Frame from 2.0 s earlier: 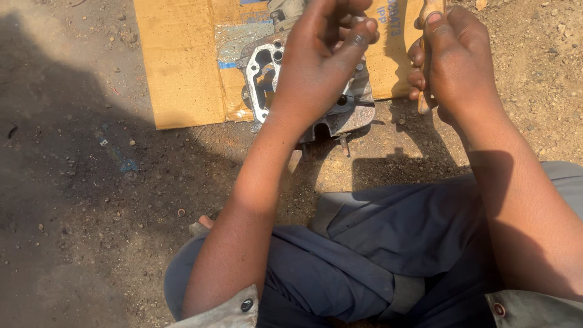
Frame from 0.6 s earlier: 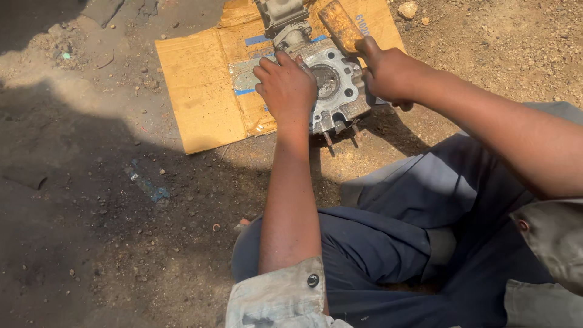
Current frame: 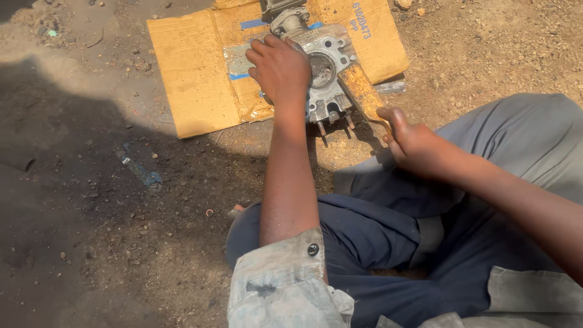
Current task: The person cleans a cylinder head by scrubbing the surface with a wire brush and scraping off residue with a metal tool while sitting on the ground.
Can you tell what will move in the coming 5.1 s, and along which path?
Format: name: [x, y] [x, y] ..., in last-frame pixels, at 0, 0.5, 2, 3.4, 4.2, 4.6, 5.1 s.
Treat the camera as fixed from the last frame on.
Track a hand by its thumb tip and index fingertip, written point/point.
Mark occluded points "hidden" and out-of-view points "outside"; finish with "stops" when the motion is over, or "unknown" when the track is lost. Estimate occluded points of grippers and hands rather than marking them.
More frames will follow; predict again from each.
wooden-handled wire brush: [372, 106] [363, 66] [389, 117] [381, 79] [369, 85] [367, 81] [435, 104]
metal cylinder head with attached carburetor: [317, 75] [320, 83] [327, 83] [332, 88] [330, 93] [328, 93] [330, 99]
left hand: [288, 43]/[271, 46] [288, 47]/[274, 48] [298, 53]/[288, 53] [300, 55]/[289, 51] [297, 58]/[288, 55] [297, 57]/[286, 55] [318, 66]/[286, 63]
right hand: [375, 118]/[372, 90] [372, 97]/[374, 72] [390, 133]/[392, 109] [384, 105]/[391, 81] [373, 106]/[378, 83] [371, 101]/[377, 78] [428, 135]/[439, 109]

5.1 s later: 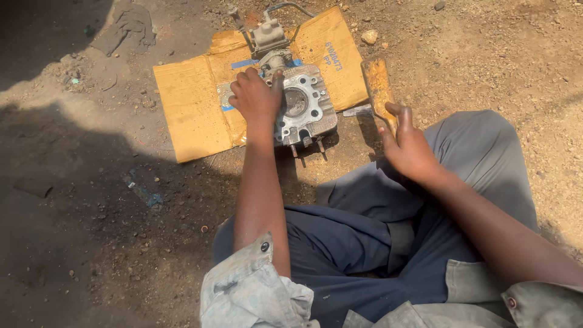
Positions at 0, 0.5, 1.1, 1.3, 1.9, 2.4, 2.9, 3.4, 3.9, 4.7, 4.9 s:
wooden-handled wire brush: [383, 103] [361, 41] [338, 48] [339, 56] [402, 18] [329, 36] [353, 25] [325, 44] [339, 76] [358, 98] [333, 44]
metal cylinder head with attached carburetor: [294, 104] [297, 86] [295, 82] [296, 83] [293, 88] [280, 79] [287, 61] [284, 72] [285, 73] [289, 73] [291, 68]
left hand: [282, 75]/[254, 74] [308, 87]/[258, 76] [279, 68]/[242, 73] [331, 101]/[279, 84] [302, 87]/[261, 82] [253, 70]/[226, 89] [250, 55]/[232, 57] [247, 64]/[227, 57] [321, 112]/[291, 69] [306, 98]/[292, 78] [308, 96]/[294, 76]
right hand: [380, 130]/[388, 107] [361, 56]/[365, 38] [346, 68]/[349, 47] [351, 75]/[349, 47] [386, 23]/[389, 24] [319, 45]/[319, 41] [332, 40]/[330, 30] [324, 80]/[327, 70] [358, 98]/[346, 73] [367, 122]/[355, 85] [360, 85]/[352, 54]

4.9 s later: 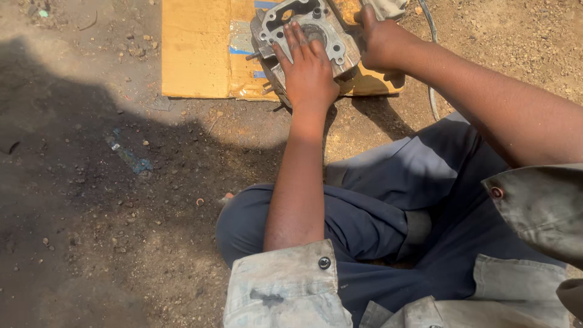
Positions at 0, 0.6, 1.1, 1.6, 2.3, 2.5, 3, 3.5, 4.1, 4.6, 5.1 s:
wooden-handled wire brush: [357, 16] [378, 85] [385, 73] [366, 59] outside [365, 27] [364, 26] [367, 44] [367, 61] [379, 73] [384, 91]
metal cylinder head with attached carburetor: [307, 41] [303, 41] [305, 42] [304, 44] [315, 50] [306, 41] [302, 43] [314, 44] [308, 44] [312, 43] [316, 47]
left hand: [323, 75]/[310, 50] [323, 79]/[306, 50] [323, 75]/[308, 47] [319, 70]/[312, 50] [334, 78]/[325, 54] [323, 74]/[315, 51] [318, 70]/[309, 50] [328, 74]/[322, 53] [328, 76]/[321, 52] [331, 73]/[321, 50] [334, 73]/[325, 53]
right hand: [382, 66]/[376, 31] [389, 111]/[384, 78] [389, 96]/[394, 75] [370, 75]/[372, 47] [346, 12]/outside [371, 48]/[366, 16] [379, 52]/[370, 20] [385, 72]/[376, 41] [383, 92]/[376, 59] [389, 93]/[383, 61] [399, 117]/[391, 84]

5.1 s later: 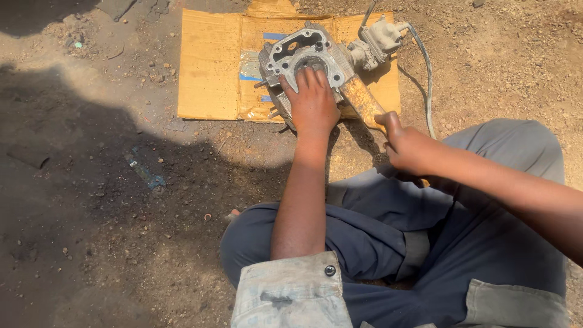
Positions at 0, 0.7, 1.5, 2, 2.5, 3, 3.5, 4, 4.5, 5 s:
wooden-handled wire brush: [372, 111] [336, 44] [369, 26] [368, 89] [365, 81] [362, 75] [363, 79] [352, 102] [371, 85] [361, 62]
left hand: [325, 94]/[317, 76] [326, 94]/[316, 78] [336, 104]/[312, 53] [346, 109]/[304, 49] [345, 105]/[306, 46] [345, 105]/[308, 41] [344, 104]/[303, 46] [338, 104]/[307, 39] [336, 108]/[320, 39] [335, 108]/[313, 43]
right hand: [386, 135]/[378, 105] [351, 77]/[347, 48] [381, 49]/[380, 21] [380, 116]/[376, 90] [385, 116]/[376, 83] [383, 112]/[374, 83] [383, 112]/[373, 82] [369, 134]/[362, 100] [384, 115]/[383, 84] [376, 98]/[371, 64]

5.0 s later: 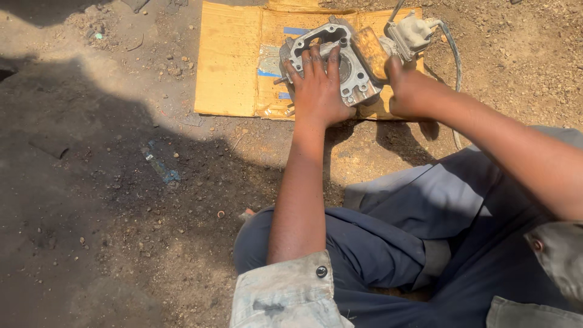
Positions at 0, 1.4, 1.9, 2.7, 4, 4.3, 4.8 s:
wooden-handled wire brush: [380, 64] [355, 21] [368, 36] [375, 37] [379, 42] [369, 56] [365, 45]
left hand: [351, 110]/[330, 43] [355, 115]/[328, 61] [354, 117]/[333, 63] [296, 71]/[283, 79] [289, 68]/[283, 80] stops
right hand: [395, 102]/[391, 66] [386, 56]/[369, 24] [390, 72]/[385, 44] [391, 50]/[378, 29] [396, 58]/[377, 32] [396, 75]/[373, 45] [371, 71]/[365, 42]

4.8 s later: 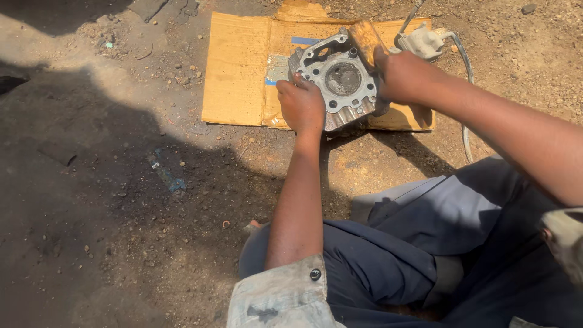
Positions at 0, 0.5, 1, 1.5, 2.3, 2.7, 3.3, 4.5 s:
wooden-handled wire brush: [375, 53] [461, 52] [377, 41] [394, 26] [376, 50] [385, 39] [394, 29] [319, 59]
left hand: [296, 74]/[290, 86] [294, 72]/[288, 84] [296, 71]/[290, 84] [293, 72]/[287, 85] [292, 71]/[285, 84] [290, 75]/[283, 87] [290, 71]/[285, 85] [281, 77]/[277, 78]
right hand: [382, 80]/[376, 50] [475, 94]/[476, 48] [390, 81]/[393, 40] [398, 65]/[400, 30] [387, 85]/[386, 71] [385, 84]/[385, 71] [394, 71]/[393, 45] [348, 81]/[332, 54]

